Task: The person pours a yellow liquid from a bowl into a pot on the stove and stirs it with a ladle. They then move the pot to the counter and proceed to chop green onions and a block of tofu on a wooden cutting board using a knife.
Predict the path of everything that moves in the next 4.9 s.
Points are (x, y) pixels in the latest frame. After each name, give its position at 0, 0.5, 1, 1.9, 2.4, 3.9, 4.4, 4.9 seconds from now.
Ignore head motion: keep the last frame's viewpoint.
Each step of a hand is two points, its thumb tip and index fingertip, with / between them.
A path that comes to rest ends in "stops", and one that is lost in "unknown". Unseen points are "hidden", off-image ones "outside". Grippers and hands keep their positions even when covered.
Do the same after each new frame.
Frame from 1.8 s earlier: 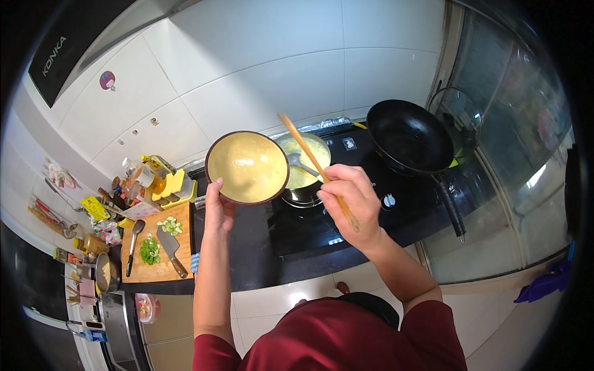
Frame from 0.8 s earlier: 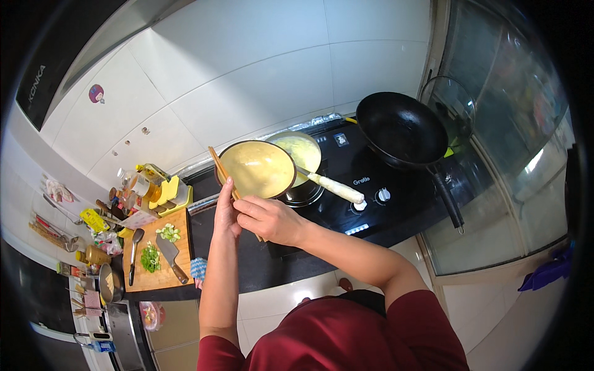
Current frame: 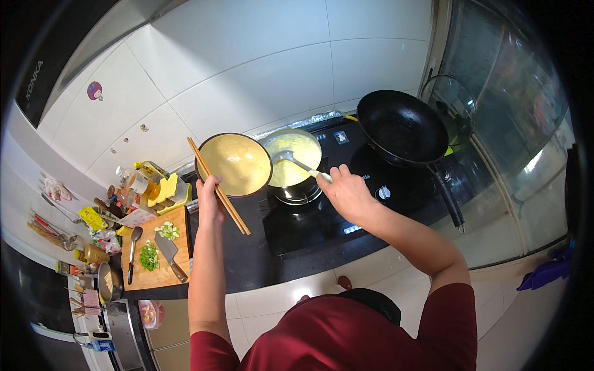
yellow bowl with dark rim: (234, 165) (230, 165) (231, 160) (261, 151) (262, 150) (256, 140) stops
pair of wooden chopsticks: (218, 187) (215, 186) (221, 175) (241, 168) (240, 166) (249, 151) stops
metal ladle with cream handle: (314, 173) (316, 172) (322, 162) (294, 159) (306, 151) (336, 159) (334, 152) (339, 160)
left hand: (218, 176)/(215, 173) (215, 176)/(211, 173) (220, 168)/(208, 164) (239, 154)/(250, 154) (241, 153)/(249, 151) (251, 151)/(221, 126) (254, 156)/(225, 120) (255, 156)/(225, 119)
right hand: (335, 191)/(324, 174) (336, 180)/(331, 174) (349, 158)/(341, 159) (318, 180)/(307, 164) (329, 179)/(316, 159) (363, 178)/(342, 162) (361, 173)/(339, 159) (368, 176)/(348, 163)

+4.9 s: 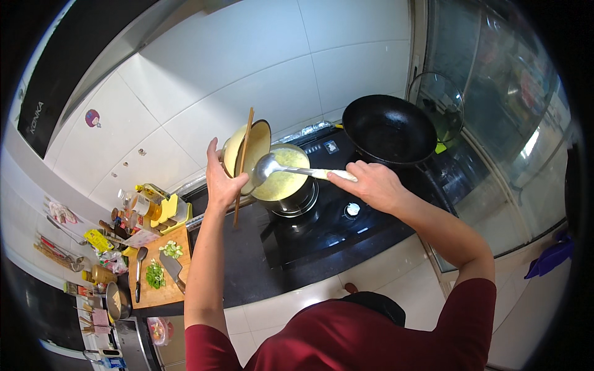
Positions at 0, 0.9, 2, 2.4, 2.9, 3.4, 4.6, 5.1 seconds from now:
yellow bowl with dark rim: (247, 156) (254, 154) (238, 138) (205, 160) (154, 222) (206, 250) (213, 237) (204, 241)
pair of wooden chopsticks: (242, 168) (253, 170) (237, 156) (193, 184) (149, 249) (198, 267) (207, 255) (199, 256)
metal ladle with cream handle: (310, 173) (311, 165) (318, 181) (321, 174) (319, 182) (303, 187) (304, 182) (317, 193)
left hand: (244, 173)/(214, 140) (252, 178)/(223, 141) (241, 159)/(203, 140) (189, 170)/(195, 167) (143, 238)/(149, 229) (197, 259)/(201, 254) (203, 246)/(202, 251) (214, 279)/(202, 273)
right hand: (354, 183)/(332, 173) (352, 186)/(330, 171) (355, 202)/(337, 182) (353, 197)/(337, 175) (349, 190)/(329, 184) (319, 207)/(307, 196) (310, 209)/(301, 195) (322, 216)/(314, 208)

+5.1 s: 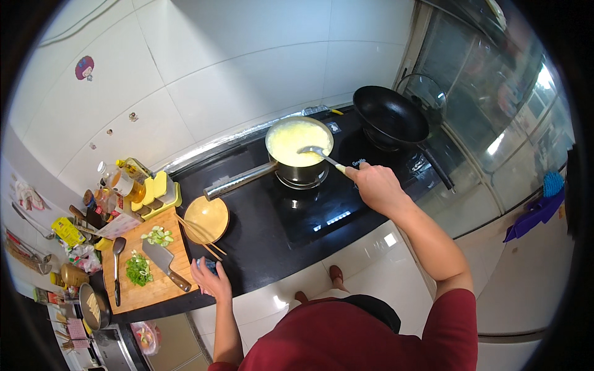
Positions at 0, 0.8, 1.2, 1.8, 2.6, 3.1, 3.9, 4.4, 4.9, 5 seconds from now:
metal ladle with cream handle: (336, 164) (324, 158) (330, 165) (318, 154) (321, 161) (321, 161) (321, 161) (330, 155) (318, 165) (314, 163)
blue and pink striped cloth: (210, 269) (227, 273) (255, 269) (264, 249) (258, 245) stops
left hand: (217, 264)/(203, 258) (230, 281)/(215, 272) (257, 275)/(244, 265) (272, 260)/(254, 245) (269, 259)/(264, 242) (265, 258)/(265, 243) (269, 259)/(266, 243) (272, 257)/(268, 242) (268, 254)/(263, 239) (269, 254)/(263, 239)
right hand: (360, 178)/(350, 171) (348, 176)/(343, 166) (363, 177)/(359, 172) (345, 171)/(339, 159) (359, 184)/(361, 179) (360, 181)/(360, 180) (359, 163)/(360, 144) (363, 171)/(354, 163) (360, 182)/(345, 169) (354, 181)/(337, 167)

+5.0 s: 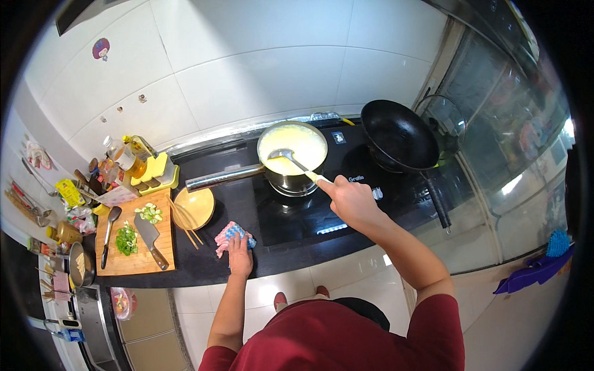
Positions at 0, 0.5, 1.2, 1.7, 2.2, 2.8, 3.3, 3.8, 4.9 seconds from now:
metal ladle with cream handle: (307, 172) (328, 164) (309, 163) (334, 167) (306, 171) (328, 172) (306, 164) (331, 169) (329, 166)
left hand: (248, 252)/(246, 236) (249, 252)/(246, 236) (252, 250)/(246, 236) (251, 252)/(246, 236) (252, 254)/(247, 234) (226, 214)/(211, 193) (217, 186)/(211, 174) (220, 185)/(214, 176) (224, 186)/(219, 176)
right hand: (336, 200)/(321, 181) (351, 188)/(342, 177) (329, 185)/(319, 171) (359, 189)/(346, 177) (325, 195)/(313, 181) (345, 195)/(337, 185) (324, 188)/(320, 177) (348, 191)/(343, 186) (334, 190)/(334, 178)

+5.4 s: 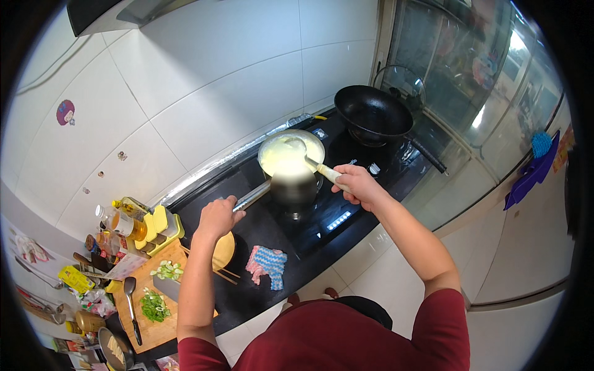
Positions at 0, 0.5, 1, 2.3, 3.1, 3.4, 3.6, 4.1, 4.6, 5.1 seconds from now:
metal ladle with cream handle: (317, 166) (328, 163) (328, 164) (329, 170) (308, 182) (304, 183) (306, 182) (309, 180) (309, 180) (295, 182)
left hand: (243, 213)/(233, 207) (243, 213)/(233, 207) (242, 213)/(234, 205) (242, 213)/(234, 206) (243, 214)/(234, 206) (243, 214)/(234, 205) (244, 214)/(235, 205) (241, 207)/(238, 213) (245, 201)/(249, 211) (255, 216)/(260, 216)
right hand: (339, 179)/(331, 172) (350, 188)/(345, 168) (355, 201)/(349, 179) (355, 208)/(350, 187) (334, 209)/(326, 198) (329, 213)/(321, 198) (327, 218)/(324, 196) (272, 242)/(274, 229) (271, 221)/(276, 203) (298, 220)/(307, 202)

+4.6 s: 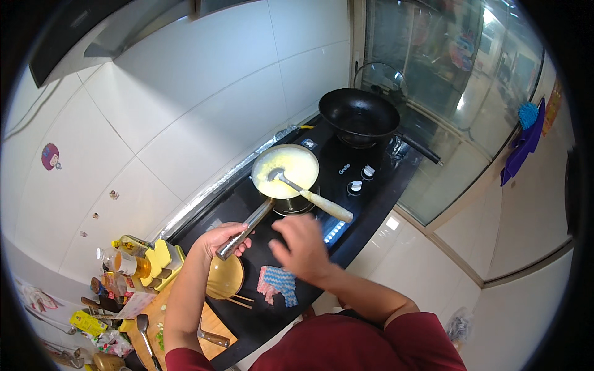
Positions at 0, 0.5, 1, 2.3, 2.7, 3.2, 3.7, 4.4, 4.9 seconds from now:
metal ladle with cream handle: (307, 195) (294, 199) (277, 204) (277, 204) (276, 206) (273, 215) (259, 289) outside outside
steel saucepan with long handle: (286, 175) (286, 175) (286, 175) (286, 175) (286, 174) (272, 181) (236, 265) outside hidden
left hand: (246, 224)/(251, 234) (259, 239)/(263, 237) (260, 241)/(265, 239) (260, 248)/(263, 243) (264, 252)/(266, 248) (272, 271)/(274, 263) (295, 331)/(292, 320) outside outside
right hand: (276, 243)/(279, 224) (303, 236)/(309, 217) (274, 238)/(273, 240) (250, 228)/(247, 231) (254, 236)/(254, 237) (254, 256)/(253, 255) (271, 330)/(269, 327) outside outside

